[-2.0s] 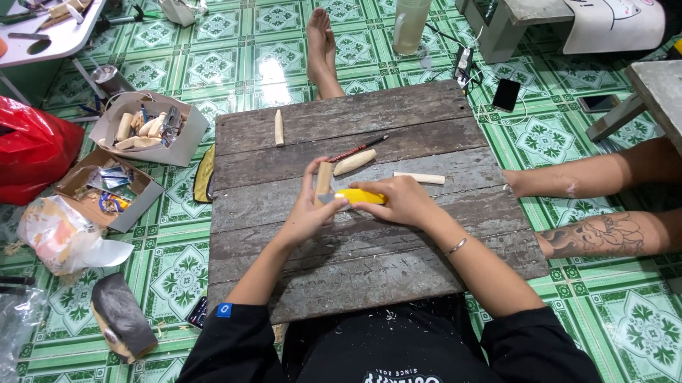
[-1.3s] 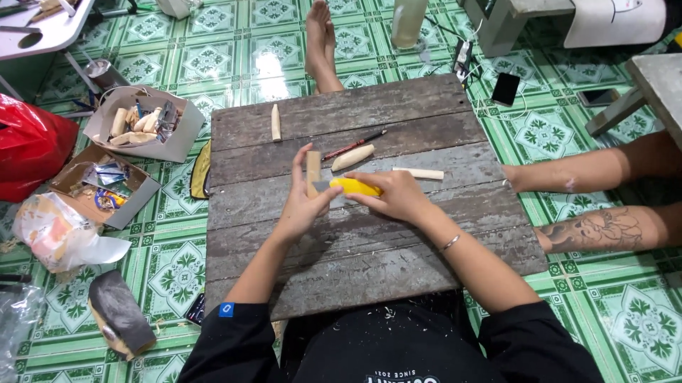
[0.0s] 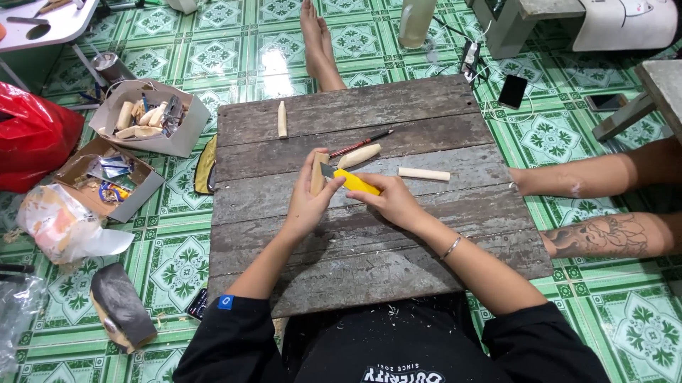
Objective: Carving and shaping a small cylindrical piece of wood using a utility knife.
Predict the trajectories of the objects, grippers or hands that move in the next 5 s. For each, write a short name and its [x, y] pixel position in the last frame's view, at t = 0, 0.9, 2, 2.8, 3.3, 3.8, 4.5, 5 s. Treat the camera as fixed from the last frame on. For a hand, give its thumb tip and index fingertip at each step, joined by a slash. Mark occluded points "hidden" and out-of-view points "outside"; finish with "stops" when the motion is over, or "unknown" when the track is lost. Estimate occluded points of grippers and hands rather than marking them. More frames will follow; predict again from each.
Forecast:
short wooden cylinder: [319, 173] [319, 172] [320, 179] [329, 180] [329, 182] [330, 179] [325, 175] [332, 172]
yellow utility knife: [354, 182] [355, 188] [356, 182] [359, 194] [388, 156] [359, 196] [365, 178] [364, 190]
left hand: [345, 176]/[326, 143] [346, 186]/[321, 141] [347, 182]/[328, 151] [354, 196]/[330, 157] [357, 194]/[334, 158] [354, 190]/[335, 152] [316, 171]/[325, 157] [355, 197]/[330, 153]
right hand: [350, 194]/[349, 175] [354, 197]/[350, 179] [353, 193]/[352, 176] [359, 202]/[372, 198] [381, 170]/[391, 169] [357, 203]/[370, 199] [366, 192]/[370, 178] [367, 200]/[366, 184]

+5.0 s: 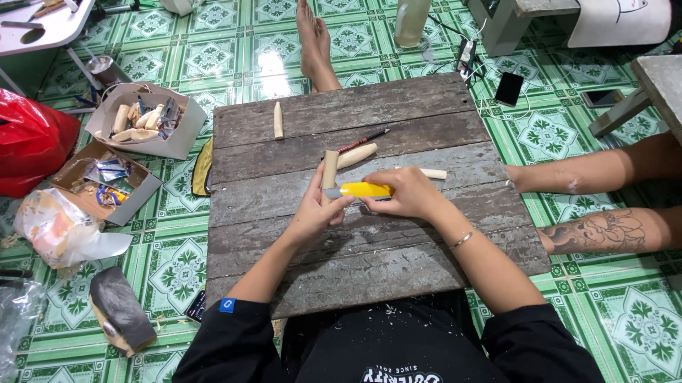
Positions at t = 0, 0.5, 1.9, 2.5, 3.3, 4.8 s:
short wooden cylinder: [329, 172] [323, 173] [325, 177] [321, 174] [315, 171] [312, 166]
yellow utility knife: [361, 190] [357, 186] [361, 191] [359, 184] [355, 185] [360, 172]
left hand: [352, 197]/[326, 154] [345, 189]/[322, 156] [350, 197]/[328, 145] [345, 186]/[325, 146] [340, 188]/[314, 135] [335, 189]/[304, 138]
right hand: [365, 200]/[364, 184] [358, 196]/[359, 178] [362, 200]/[361, 189] [360, 199]/[357, 189] [355, 193]/[355, 179] [362, 186]/[359, 164]

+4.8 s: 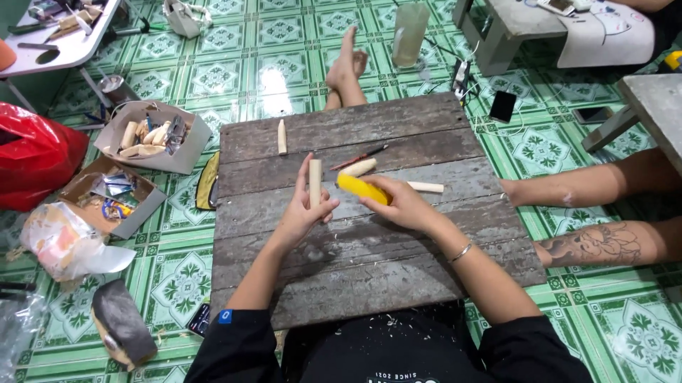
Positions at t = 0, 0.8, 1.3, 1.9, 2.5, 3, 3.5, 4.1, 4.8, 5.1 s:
short wooden cylinder: [314, 183] [318, 189] [320, 192] [318, 194] [320, 193] [327, 196] [321, 193] [317, 192] [327, 194] [327, 191]
yellow utility knife: [360, 188] [355, 198] [353, 200] [355, 197] [355, 202] [358, 205] [355, 203] [355, 199] [354, 211] [355, 207]
left hand: [337, 205]/[307, 156] [341, 201]/[321, 161] [340, 197]/[322, 166] [341, 195]/[321, 170] [345, 203]/[325, 166] [350, 211]/[331, 170] [345, 205]/[319, 167] [343, 200]/[319, 167] [352, 212]/[329, 164] [352, 209]/[331, 164]
right hand: [362, 202]/[359, 180] [354, 210]/[350, 192] [352, 210]/[349, 191] [354, 208]/[352, 190] [354, 213]/[352, 195] [359, 215]/[357, 198] [353, 211]/[354, 195] [354, 211]/[353, 195] [354, 220]/[353, 202] [354, 216]/[353, 197]

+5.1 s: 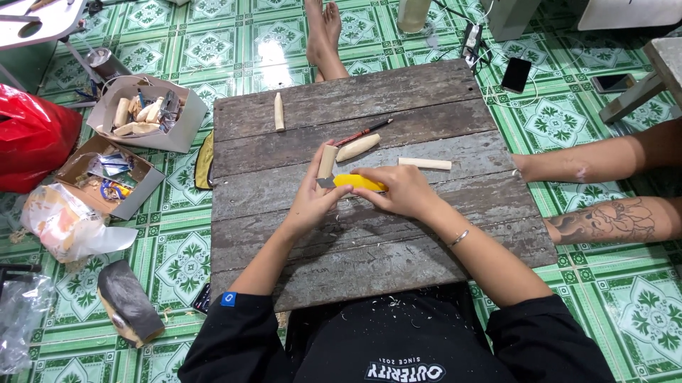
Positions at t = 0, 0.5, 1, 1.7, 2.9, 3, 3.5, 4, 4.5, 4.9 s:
yellow utility knife: [356, 183] [360, 186] [360, 180] [358, 178] [360, 173] [357, 172] [361, 168] [358, 182] [355, 174] [357, 176]
left hand: [353, 186]/[330, 137] [355, 195]/[331, 143] [350, 186]/[319, 133] [346, 179]/[312, 134] [350, 178]/[326, 142] [348, 174]/[323, 142] [341, 175]/[320, 140] [350, 181]/[330, 140] [347, 173]/[321, 149] [349, 172]/[321, 145]

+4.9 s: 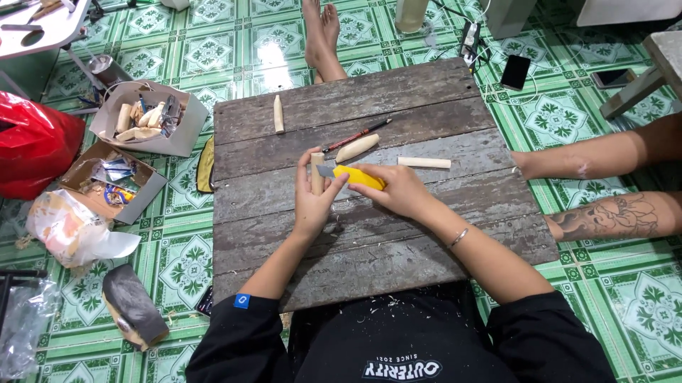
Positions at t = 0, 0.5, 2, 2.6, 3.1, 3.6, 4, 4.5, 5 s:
yellow utility knife: [356, 178] [355, 179] [377, 143] [354, 176] [348, 172] [351, 172] [356, 173] [352, 173] [355, 189]
left hand: [349, 173]/[320, 147] [345, 175]/[320, 154] [320, 169]/[322, 147] [350, 176]/[324, 140] [342, 169]/[313, 144] [343, 173]/[314, 152] [348, 175]/[322, 145] [342, 172]/[317, 147] [347, 179]/[309, 138]
right hand: [354, 186]/[353, 167] [350, 187]/[349, 167] [372, 158]/[374, 137] [355, 186]/[351, 168] [349, 185]/[345, 159] [349, 185]/[348, 163] [357, 183]/[353, 164] [353, 189]/[352, 167] [358, 196]/[351, 182]

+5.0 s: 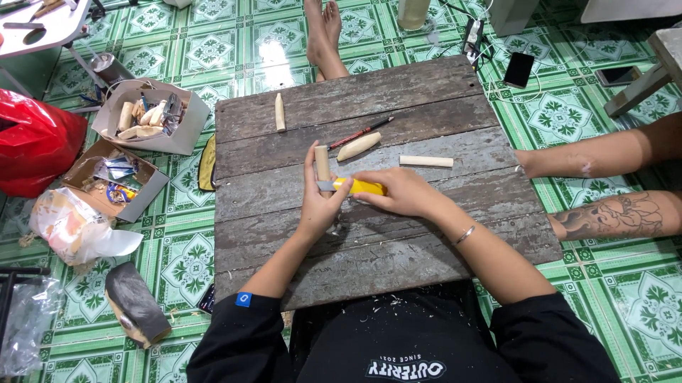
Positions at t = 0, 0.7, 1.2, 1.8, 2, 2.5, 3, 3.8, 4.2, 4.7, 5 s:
yellow utility knife: [356, 187] [355, 176] stops
left hand: [349, 177]/[310, 135] [348, 176]/[320, 144] [354, 174]/[326, 133] [352, 184]/[324, 140] [357, 179]/[329, 139] [349, 175]/[320, 144] [346, 174]/[321, 151] [348, 170]/[323, 138] [348, 175]/[321, 146] [351, 175]/[330, 147] [347, 175]/[328, 149]
right hand: [360, 195]/[353, 181] [354, 189]/[351, 170] [356, 186]/[352, 168] [359, 190]/[355, 171] [359, 189]/[355, 168] [354, 187]/[350, 165] stops

